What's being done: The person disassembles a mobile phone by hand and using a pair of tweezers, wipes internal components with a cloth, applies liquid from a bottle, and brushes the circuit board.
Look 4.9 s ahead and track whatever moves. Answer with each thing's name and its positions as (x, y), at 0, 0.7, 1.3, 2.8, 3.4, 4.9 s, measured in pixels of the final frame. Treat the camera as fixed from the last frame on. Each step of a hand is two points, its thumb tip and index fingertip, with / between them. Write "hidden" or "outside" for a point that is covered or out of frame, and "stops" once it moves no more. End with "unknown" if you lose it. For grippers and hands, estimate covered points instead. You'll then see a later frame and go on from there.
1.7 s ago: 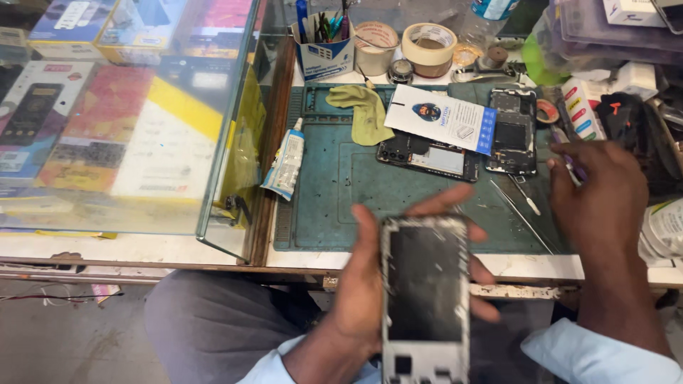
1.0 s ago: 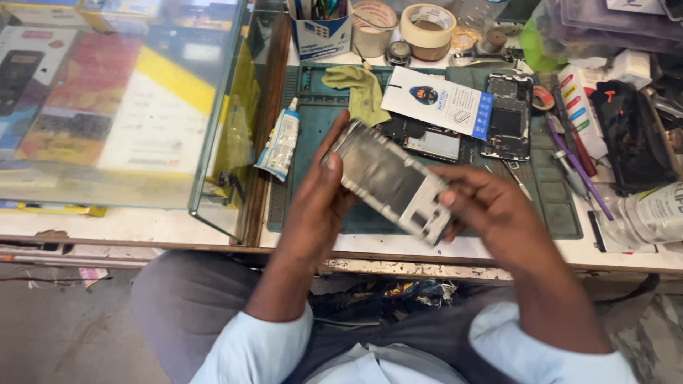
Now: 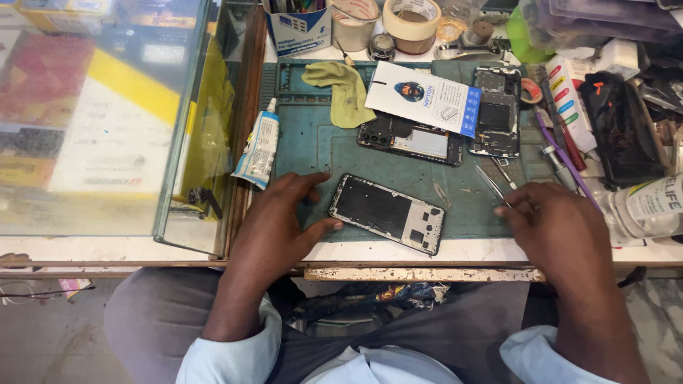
black and silver phone chassis: (386, 213) (394, 213) (389, 213) (407, 227) (411, 231) (415, 223)
long metal tweezers: (502, 196) (530, 154) (479, 179) (379, 224) (387, 224) (391, 213)
left hand: (337, 227)/(326, 173) (364, 210)/(369, 190) (342, 208)/(332, 206) (370, 230)/(349, 220) (380, 240)/(355, 224) (382, 220)/(355, 199)
right hand: (503, 211)/(513, 204) (514, 172)/(528, 154) (478, 173)/(482, 170) (392, 219)/(387, 201) (397, 219)/(391, 206) (393, 208)/(394, 200)

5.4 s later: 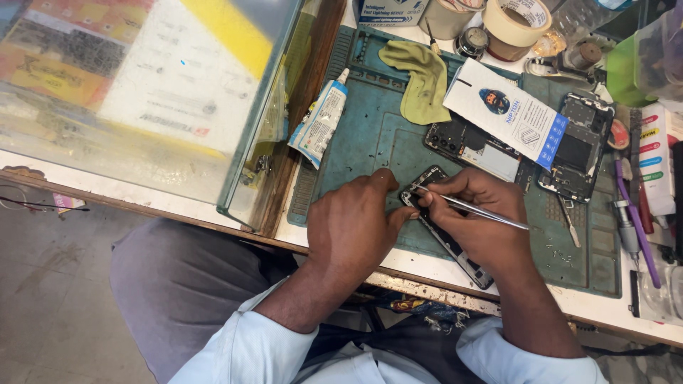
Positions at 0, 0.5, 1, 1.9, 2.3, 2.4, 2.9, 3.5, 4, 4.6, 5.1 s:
long metal tweezers: (474, 209) (476, 205) (470, 211) (469, 211) (469, 210) (469, 209) (473, 209) (492, 230) (540, 281) (572, 290) (577, 289)
left hand: (414, 216)/(388, 190) (414, 216)/(389, 190) (413, 214)/(388, 189) (411, 214)/(388, 189) (411, 213)/(389, 187) (412, 213)/(388, 188) (412, 212)/(388, 188) (406, 209)/(403, 181) (403, 206)/(398, 183) (400, 207)/(395, 182) (421, 223)/(396, 180)
right hand: (430, 200)/(432, 192) (434, 195)/(438, 189) (424, 202)/(430, 199) (423, 203)/(428, 199) (422, 202)/(428, 199) (423, 201)/(428, 197) (427, 207)/(433, 204) (444, 230)/(451, 226) (485, 278)/(490, 271) (518, 289)/(522, 279) (532, 266)/(537, 254)

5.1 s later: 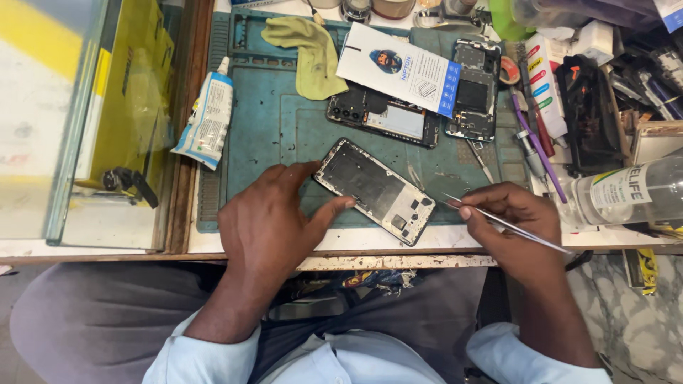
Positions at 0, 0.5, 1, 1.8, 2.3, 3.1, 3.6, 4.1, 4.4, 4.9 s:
long metal tweezers: (507, 224) (489, 231) (470, 208) (471, 215) (473, 208) (474, 213) (476, 208) (447, 175) (417, 150) (440, 167)
left hand: (347, 199)/(313, 163) (373, 220)/(321, 152) (371, 225)/(323, 154) (373, 221)/(326, 151) (370, 221)/(325, 151) (372, 221)/(325, 151) (374, 217)/(329, 150) (377, 221)/(330, 148) (383, 226)/(334, 149) (385, 229)/(336, 152)
right hand: (466, 213)/(468, 201) (448, 218)/(450, 205) (426, 199)/(429, 188) (429, 199)/(433, 187) (429, 194)/(433, 186) (427, 196)/(435, 192) (431, 192)/(437, 185) (404, 168)/(406, 153) (375, 148)/(376, 137) (397, 161)/(400, 152)

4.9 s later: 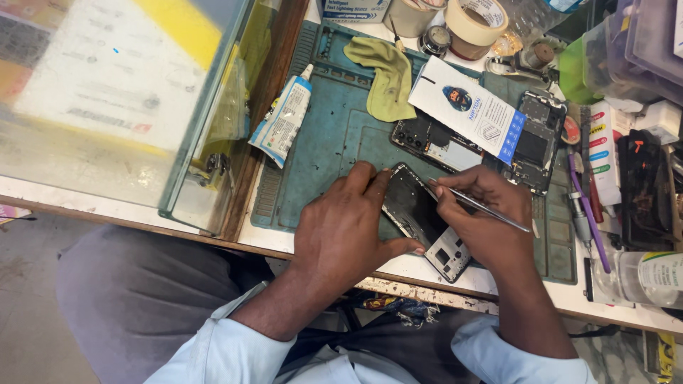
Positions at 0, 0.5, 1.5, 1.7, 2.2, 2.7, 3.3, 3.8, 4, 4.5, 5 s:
long metal tweezers: (480, 207) (487, 221) (468, 216) (463, 212) (472, 231) (471, 229) (471, 226) (458, 210) (452, 203) (470, 218) (466, 223)
right hand: (438, 191)/(443, 184) (445, 203)/(452, 196) (436, 202)/(442, 191) (439, 211)/(443, 189) (448, 219)/(452, 206) (444, 212)/(447, 204) (441, 204)/(447, 203) (431, 194)/(437, 190) (429, 191)/(433, 186) (437, 200)/(445, 199) (441, 207)/(445, 198)

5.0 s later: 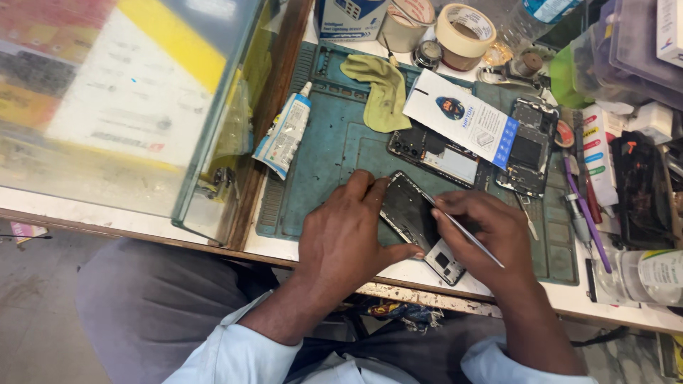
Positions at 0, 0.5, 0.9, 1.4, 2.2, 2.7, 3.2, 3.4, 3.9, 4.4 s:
long metal tweezers: (465, 231) (464, 233) (471, 234) (465, 227) (468, 229) (470, 228) (475, 222) (463, 214) (460, 206) (473, 210)
right hand: (439, 216)/(444, 208) (437, 216)/(446, 211) (438, 217)/(449, 216) (440, 213)/(448, 214) (438, 212)/(447, 212) (437, 210)/(446, 209) (438, 207)/(446, 204) (433, 205)/(439, 196) (426, 198)/(431, 193) (439, 191)/(446, 183)

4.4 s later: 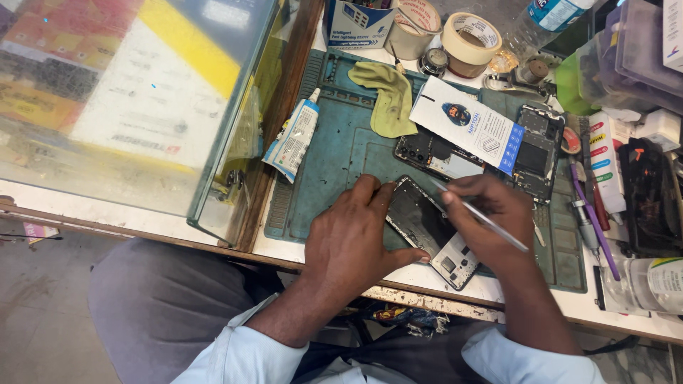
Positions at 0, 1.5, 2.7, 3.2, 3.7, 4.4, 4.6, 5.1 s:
black and silver phone chassis: (431, 233) (431, 228) (424, 225) (427, 224) (428, 213) (448, 183) (443, 183) (426, 178)
long metal tweezers: (480, 215) (546, 271) (572, 267) (528, 230) (538, 241) stops
left hand: (422, 263)/(389, 184) (419, 257)/(389, 178) (403, 241)/(379, 252) (377, 204)/(380, 183) (378, 197)/(374, 168) (413, 238)/(402, 190) (419, 244)/(405, 179) (414, 237)/(396, 174)
right hand: (446, 196)/(452, 188) (515, 240)/(519, 233) (541, 270)/(554, 288) (514, 241)/(541, 235) (430, 244)/(447, 195) (504, 199)/(436, 175) (496, 199)/(429, 179) (478, 198)/(426, 186)

